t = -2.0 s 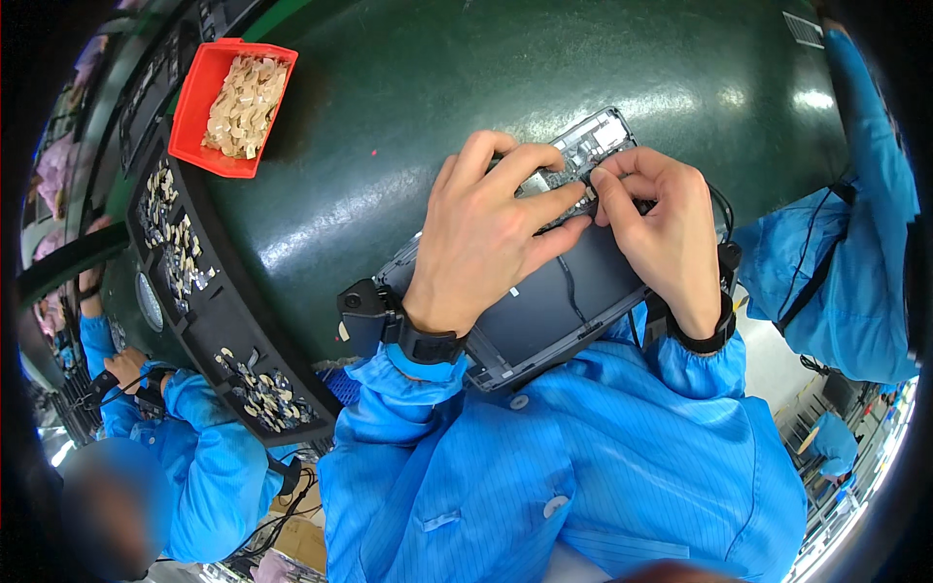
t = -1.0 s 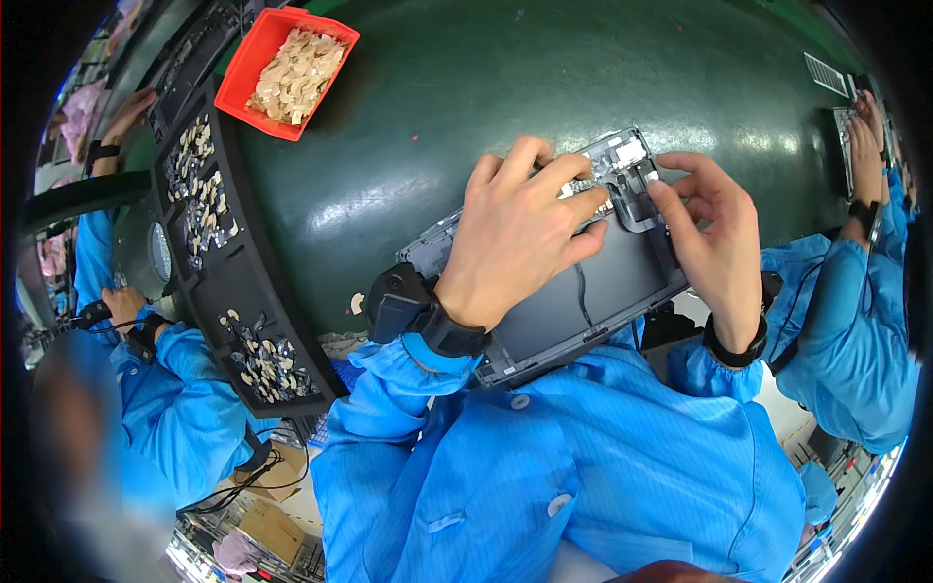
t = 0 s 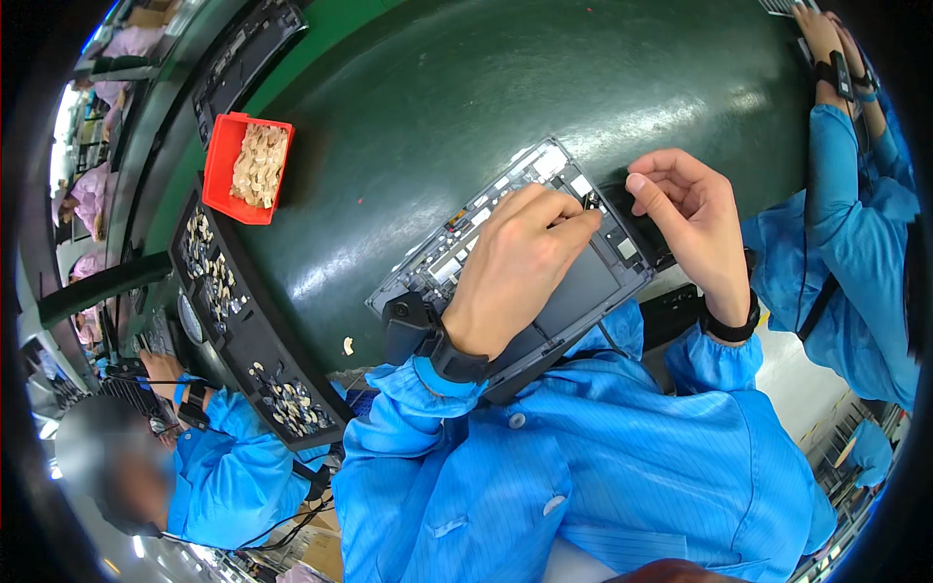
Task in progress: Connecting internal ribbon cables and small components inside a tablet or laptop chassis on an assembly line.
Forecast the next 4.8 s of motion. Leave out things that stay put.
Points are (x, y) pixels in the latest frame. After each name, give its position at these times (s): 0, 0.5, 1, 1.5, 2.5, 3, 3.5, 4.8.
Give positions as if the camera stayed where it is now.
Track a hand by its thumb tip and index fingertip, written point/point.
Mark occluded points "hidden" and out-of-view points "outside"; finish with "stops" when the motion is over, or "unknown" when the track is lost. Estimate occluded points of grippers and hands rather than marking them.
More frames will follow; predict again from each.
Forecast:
open tablet chassis: (518, 270) (516, 270) (516, 271) (517, 271) (519, 272) outside (218, 83) (218, 83)
open tablet chassis: (248, 61) (248, 61) (248, 61) (248, 61) (248, 61) (248, 61) (238, 81) (455, 74)
small ribbon cable: (592, 204) (603, 223) (604, 227) (604, 230) hidden hidden hidden hidden
left hand: (587, 238)/(590, 220) (596, 243)/(599, 220) (594, 245)/(595, 222) (590, 238)/(598, 217) (632, 335)/(612, 245) (450, 312)/(414, 276) (455, 310)/(439, 295) (296, 403)/(282, 405)
right hand: (630, 181)/(629, 176) (628, 186)/(628, 180) (630, 187)/(629, 181) (627, 195)/(623, 192) (640, 200)/(639, 212) outside (239, 66)/(277, 14) (510, 21)/outside

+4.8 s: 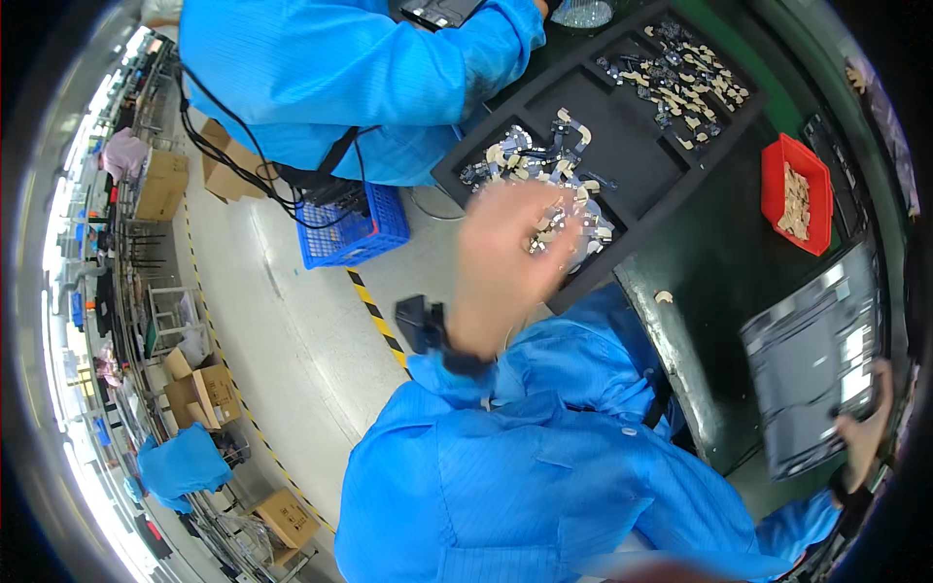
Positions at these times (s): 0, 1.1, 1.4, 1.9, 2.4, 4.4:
open tablet chassis: (813, 361) (771, 368) stops
small ribbon cable: hidden (596, 171) (689, 212) (764, 352) (766, 373) (783, 364)
small ribbon cable: hidden hidden (660, 235) (659, 201) stops
left hand: (585, 226)/(571, 198) (598, 166)/(586, 147) (681, 219)/(677, 190) (753, 356)/(762, 338) (760, 377)/(777, 364) (775, 357)/(786, 353)
right hand: (839, 415)/(879, 362) (754, 404)/(761, 404) (731, 400)/(753, 388) (761, 368)/(764, 350) (767, 375)/(761, 363) (772, 375)/(775, 358)

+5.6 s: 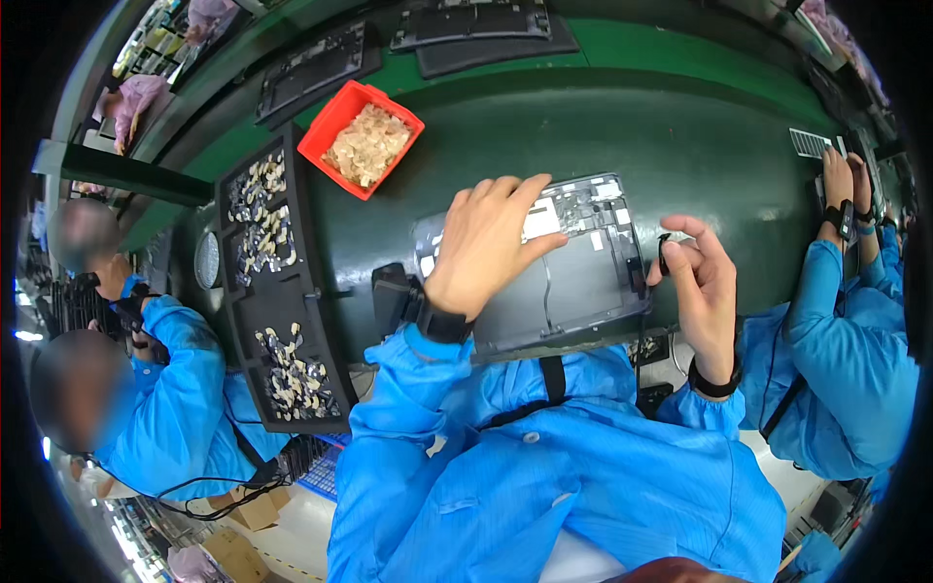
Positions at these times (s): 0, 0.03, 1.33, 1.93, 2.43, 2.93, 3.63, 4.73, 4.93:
open tablet chassis: (532, 265) (533, 273) (529, 308) (529, 309) (529, 309) (531, 309) (536, 311) (553, 296) (551, 296)
small ribbon cable: (663, 251) (662, 253) (589, 259) (588, 260) (586, 260) (589, 264) (606, 269) (626, 273) (625, 274)
left hand: (554, 240)/(542, 178) (551, 247)/(538, 185) (563, 279)/(565, 248) (565, 278)/(563, 249) (565, 278)/(562, 249) (565, 284)/(571, 260) (571, 284)/(571, 251) (616, 286)/(622, 273) (616, 288)/(624, 275)
right hand: (663, 242)/(652, 220) (665, 244)/(653, 228) (595, 252)/(595, 258) (594, 252)/(593, 258) (592, 252)/(593, 260) (593, 254)/(593, 262) (630, 247)/(636, 244) (663, 252)/(661, 231) (658, 252)/(657, 234)

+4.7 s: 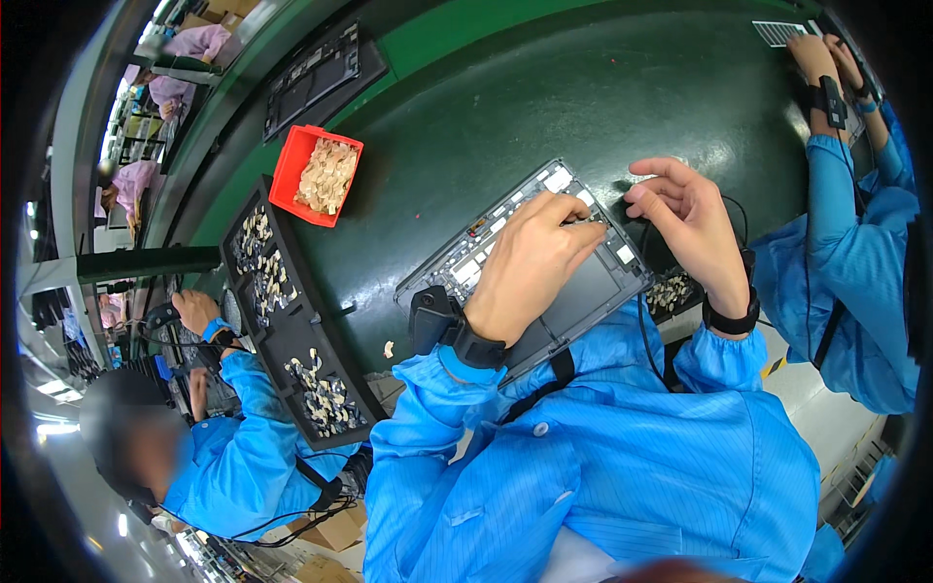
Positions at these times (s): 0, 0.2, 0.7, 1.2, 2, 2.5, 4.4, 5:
open tablet chassis: (525, 270) (524, 270) (522, 267) (502, 280) outside (351, 44) stops
open tablet chassis: (313, 77) (313, 77) (313, 77) (313, 77) (313, 77) (265, 125) (257, 63) (541, 179)
black foam pad: (347, 90) (347, 90) (347, 90) (347, 90) (347, 90) (276, 148) hidden (492, 302)
left hand: (593, 243)/(597, 227) (595, 245)/(600, 228) (617, 283)/(601, 215) (607, 291)/(604, 231) (485, 301)/(472, 281) (492, 303)/(479, 279) (511, 302)/(490, 278) (330, 333)/(306, 334)
right hand: (635, 192)/(630, 171) (630, 195)/(628, 175) (626, 213)/(626, 213) (619, 196)/(612, 193) outside (340, 54)/(366, 50) outside (705, 127)/(688, 109)

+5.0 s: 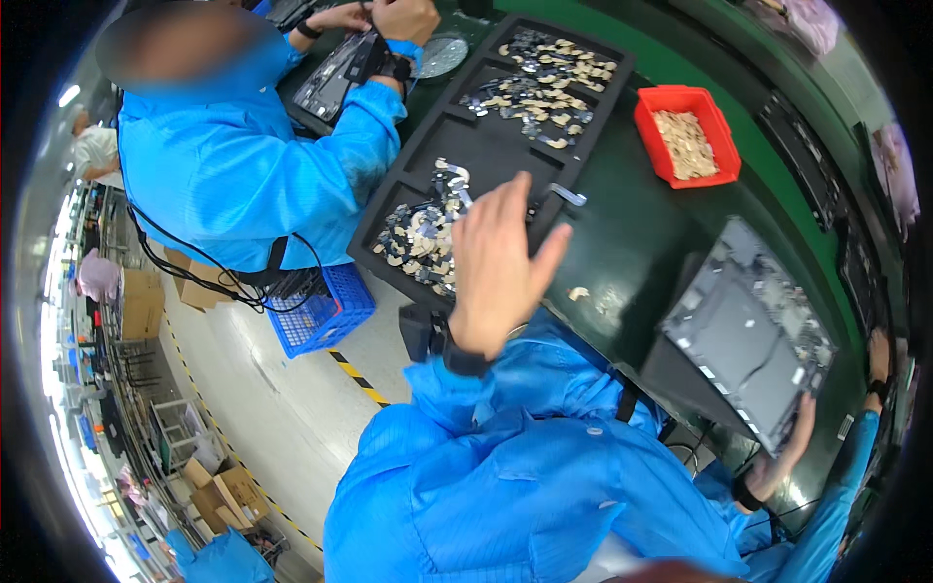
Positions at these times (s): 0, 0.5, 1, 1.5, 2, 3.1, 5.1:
open tablet chassis: (748, 332) (725, 325) (725, 325) (725, 325) (725, 325) (725, 325) (710, 343)
small ribbon cable: (566, 195) (535, 178) (724, 331) (728, 325) (750, 314) (729, 319) hidden
black foam pad: (685, 364) (701, 380) (701, 380) (701, 380) (701, 380) (701, 380) hidden
left hand: (553, 216)/(530, 184) (527, 192)/(520, 179) (711, 343)/(717, 328) (717, 341)/(733, 321) (710, 195)/(717, 176) (723, 323)/(731, 307) (730, 342)/(759, 280)
right hand: (804, 410)/(803, 391) (779, 389)/(794, 372) (729, 341)/(727, 319) (719, 348)/(723, 329) (756, 312)/(754, 295) (726, 328)/(724, 311) unknown

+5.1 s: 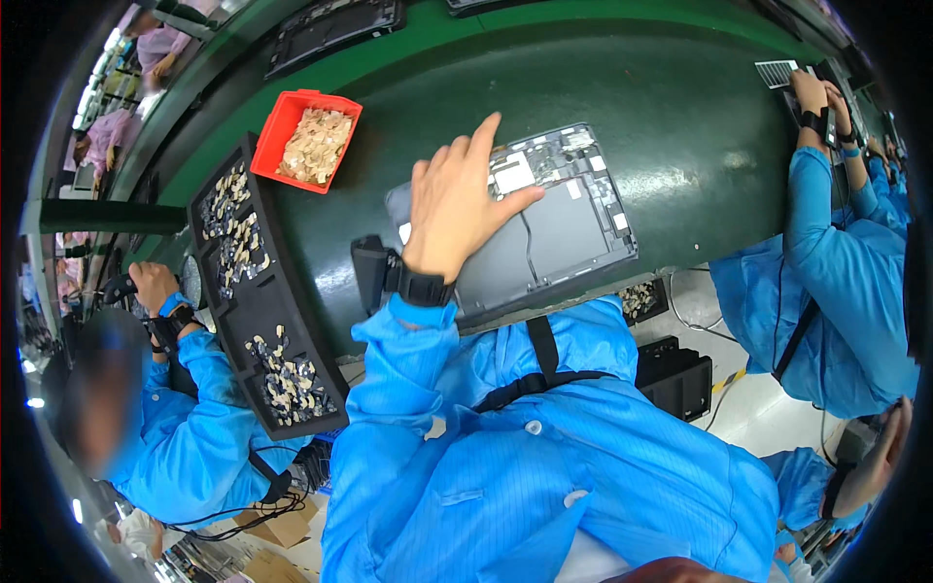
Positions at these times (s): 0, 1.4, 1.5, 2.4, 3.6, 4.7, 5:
open tablet chassis: (518, 222) (518, 269) stops
left hand: (536, 197)/(496, 122) (544, 227)/(537, 202) stops

